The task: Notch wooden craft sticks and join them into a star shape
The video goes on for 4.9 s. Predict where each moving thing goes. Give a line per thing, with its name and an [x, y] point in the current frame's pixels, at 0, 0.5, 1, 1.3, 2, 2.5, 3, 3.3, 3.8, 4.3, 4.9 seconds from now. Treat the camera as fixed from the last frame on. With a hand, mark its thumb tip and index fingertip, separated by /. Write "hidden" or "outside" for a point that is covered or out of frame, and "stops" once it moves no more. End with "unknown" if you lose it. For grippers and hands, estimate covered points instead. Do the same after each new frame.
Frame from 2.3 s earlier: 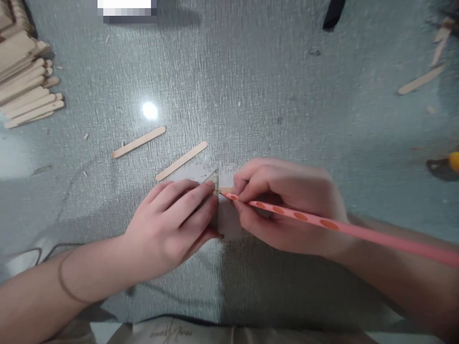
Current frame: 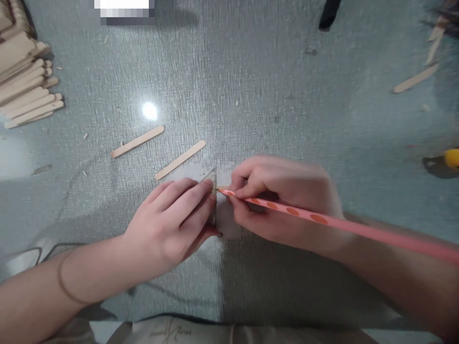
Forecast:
pink pencil: [334, 222] [331, 224] [329, 223] [329, 222] [325, 223] [325, 219] [324, 221] [323, 222] [365, 219] hidden [251, 117]
wooden craft stick: [219, 189] [217, 189] [217, 189] [217, 189] [217, 188] [217, 189] [218, 189] [217, 189] [215, 189] [216, 190] [200, 178]
clear triangular ruler: [210, 189] [208, 190] [209, 191] [210, 190] [209, 190] [209, 190] [209, 189] [209, 189] [178, 180] hidden hidden
left hand: [216, 228]/[214, 199] [213, 228]/[212, 199] [211, 227]/[211, 199] [213, 227]/[212, 199] [211, 226]/[212, 199] [212, 226]/[211, 199] [213, 227]/[213, 201] [212, 227]/[211, 200] [200, 211]/[184, 203] [205, 218]/[207, 198] [202, 219]/[201, 205]
right hand: [238, 197]/[252, 210] [237, 200]/[253, 212] [233, 197]/[247, 210] [234, 197]/[249, 210] [235, 201]/[250, 213] [235, 197]/[251, 211] [234, 200]/[249, 213] [234, 199]/[249, 214] [249, 200]/[268, 215] [251, 192]/[268, 205] [298, 114]/[272, 109]

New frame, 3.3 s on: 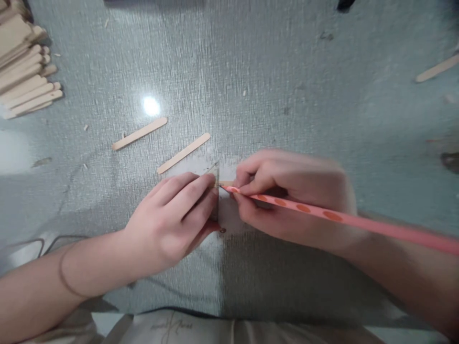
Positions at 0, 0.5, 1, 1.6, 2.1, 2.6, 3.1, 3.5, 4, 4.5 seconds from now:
pink pencil: [341, 218] hidden hidden [260, 107] [256, 106] stops
yellow and black utility knife: outside outside outside outside outside outside outside hidden hidden [312, 236]
wooden craft stick: [222, 183] [219, 183] [221, 184] [203, 172] [201, 184] [199, 188] [210, 191] [216, 187] [212, 173] [212, 173]
clear triangular ruler: [213, 183] [181, 174] hidden hidden hidden hidden hidden hidden hidden hidden
left hand: [215, 222]/[215, 194] [204, 206]/[187, 197] [209, 213]/[211, 193] [205, 214]/[204, 200] [192, 192]/[199, 165] [197, 200]/[207, 167] [195, 195]/[204, 170] [193, 192]/[204, 173] [190, 188]/[204, 169] [189, 183]/[204, 164]
right hand: [239, 194]/[255, 209] [256, 194]/[277, 210] [258, 186]/[277, 200] [310, 104]/[282, 100] outside outside unknown

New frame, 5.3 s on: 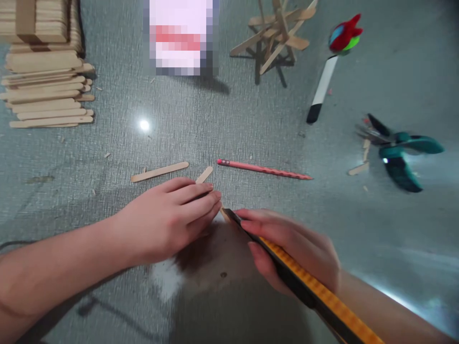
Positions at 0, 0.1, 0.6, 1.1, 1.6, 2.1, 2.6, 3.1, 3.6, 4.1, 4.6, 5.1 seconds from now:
yellow and black utility knife: [301, 279] [301, 279] [300, 278] [299, 277] [299, 277] [291, 286] [293, 285] [298, 292] stops
right hand: [256, 239]/[239, 229] [255, 240]/[241, 230] [255, 239]/[240, 230] [255, 238]/[240, 228] [254, 241]/[237, 231] [248, 244]/[234, 233] [249, 244]/[237, 235] [249, 248]/[239, 237] [252, 248]/[240, 239] [253, 250]/[241, 239] [256, 252]/[242, 241] [257, 252]/[244, 240]

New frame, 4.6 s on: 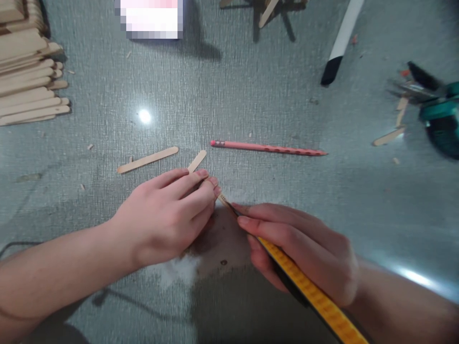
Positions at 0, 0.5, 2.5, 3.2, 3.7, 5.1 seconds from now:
yellow and black utility knife: [300, 280] [301, 281] [304, 278] [303, 280] [336, 293] [312, 276]
left hand: [213, 209]/[218, 193] [213, 209]/[220, 193] [215, 207]/[212, 204] [212, 202]/[217, 197] [212, 206]/[212, 203] [215, 207]/[206, 212]
right hand: [256, 240]/[239, 228] [257, 239]/[241, 227] [252, 229]/[235, 226] [254, 235]/[238, 231] [266, 237]/[248, 229] [251, 229]/[243, 222]

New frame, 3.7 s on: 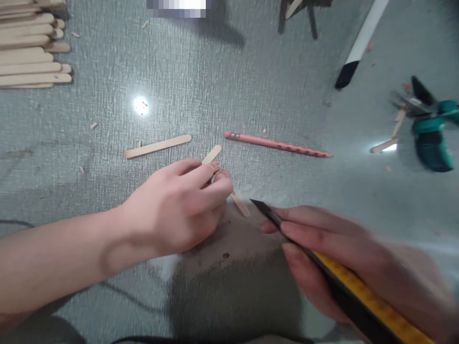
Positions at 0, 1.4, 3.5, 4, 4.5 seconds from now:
yellow and black utility knife: [348, 285] [322, 269] hidden [325, 280] [346, 279]
left hand: [221, 198]/[219, 195] [224, 199]/[212, 204] [220, 198]/[219, 196] stops
right hand: [273, 231]/[260, 222] [258, 223]/[253, 215] unknown

